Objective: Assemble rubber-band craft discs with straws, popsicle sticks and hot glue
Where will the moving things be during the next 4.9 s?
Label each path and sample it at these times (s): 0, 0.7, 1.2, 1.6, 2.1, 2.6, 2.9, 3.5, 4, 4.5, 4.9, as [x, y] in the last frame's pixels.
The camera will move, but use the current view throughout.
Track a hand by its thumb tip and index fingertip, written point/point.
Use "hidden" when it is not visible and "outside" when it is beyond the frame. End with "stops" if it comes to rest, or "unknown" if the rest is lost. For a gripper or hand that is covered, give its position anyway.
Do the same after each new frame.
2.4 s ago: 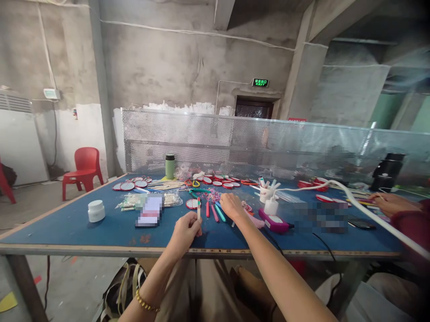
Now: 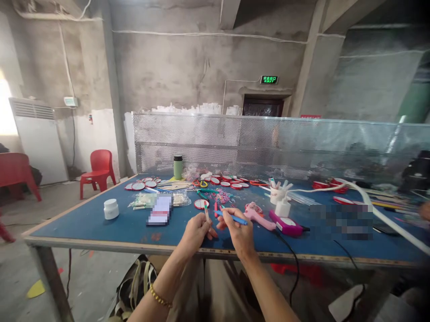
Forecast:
blue marker pen: [233, 217] [232, 224] [228, 227] [226, 228] stops
right hand: [223, 210]/[221, 213] [224, 218]/[222, 220] [222, 221]/[218, 222] [220, 221]/[216, 221] stops

